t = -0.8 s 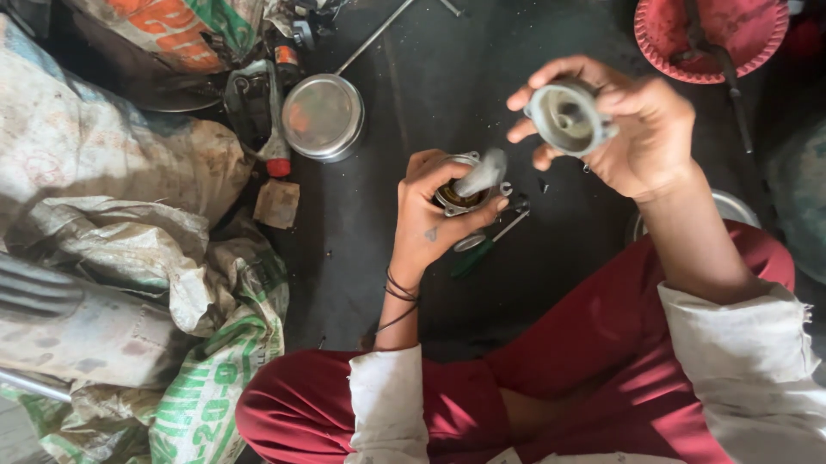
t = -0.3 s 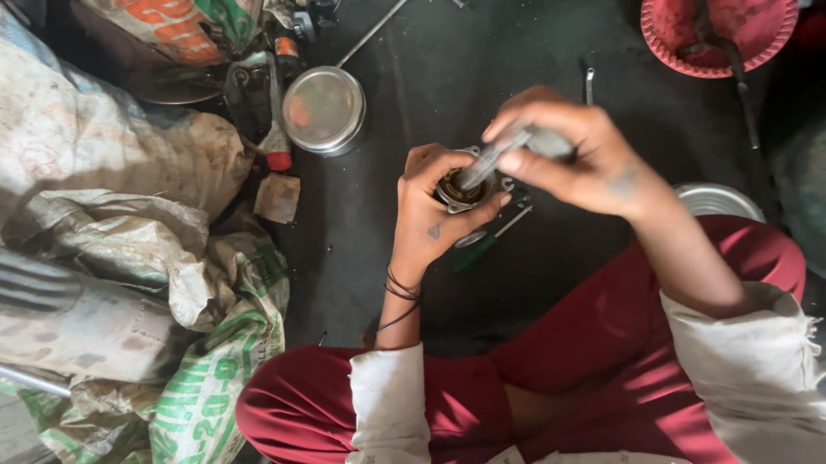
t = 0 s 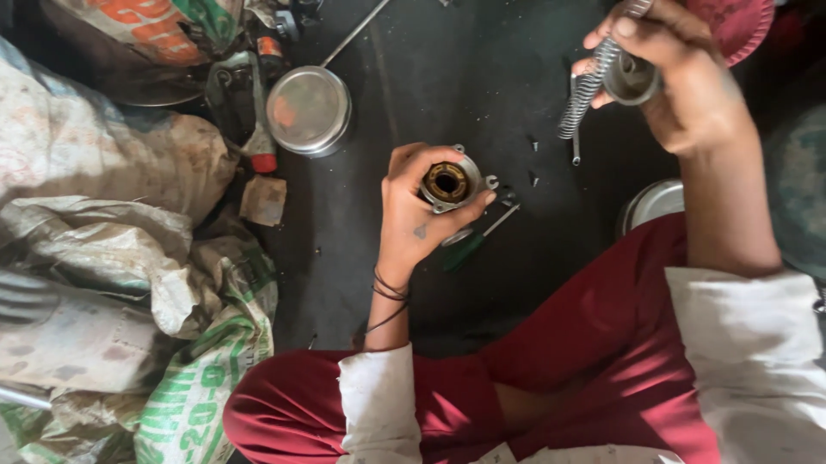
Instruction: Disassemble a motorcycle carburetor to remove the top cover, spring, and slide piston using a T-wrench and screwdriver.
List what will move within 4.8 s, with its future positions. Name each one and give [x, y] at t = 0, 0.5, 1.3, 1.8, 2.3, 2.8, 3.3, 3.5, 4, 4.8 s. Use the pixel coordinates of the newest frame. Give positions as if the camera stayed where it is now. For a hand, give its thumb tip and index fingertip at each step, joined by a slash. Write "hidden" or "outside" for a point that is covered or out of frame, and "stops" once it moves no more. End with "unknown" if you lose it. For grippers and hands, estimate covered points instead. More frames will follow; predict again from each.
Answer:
metal carburetor body: [450, 184] [446, 186] [447, 184] [459, 176] [443, 200] stops
round metal carburetor top cover: [630, 77] hidden hidden [499, 160] stops
long coil spring: [595, 71] [562, 167] [542, 154] stops
black slide piston with yellow rim and needle: [445, 183] [441, 185] [442, 184] [454, 176] [446, 197] [451, 195] [459, 215] [431, 204] [431, 200] [462, 221]
left hand: [487, 196]/[462, 160] [480, 198]/[455, 163] [485, 195]/[455, 158] [501, 196]/[452, 133] [493, 209]/[419, 156] [484, 216]/[441, 196] [478, 211]/[426, 190] [484, 209]/[419, 190] [458, 212]/[427, 205] [479, 215]/[428, 204]
right hand: [618, 34]/[605, 36] [549, 143]/[565, 143] [504, 160]/[519, 131] [500, 68]/[502, 46] [467, 240]/[452, 202] [466, 256]/[459, 230] [480, 244]/[483, 221] [448, 264]/[460, 196] [430, 301]/[429, 213] [468, 256]/[471, 225]

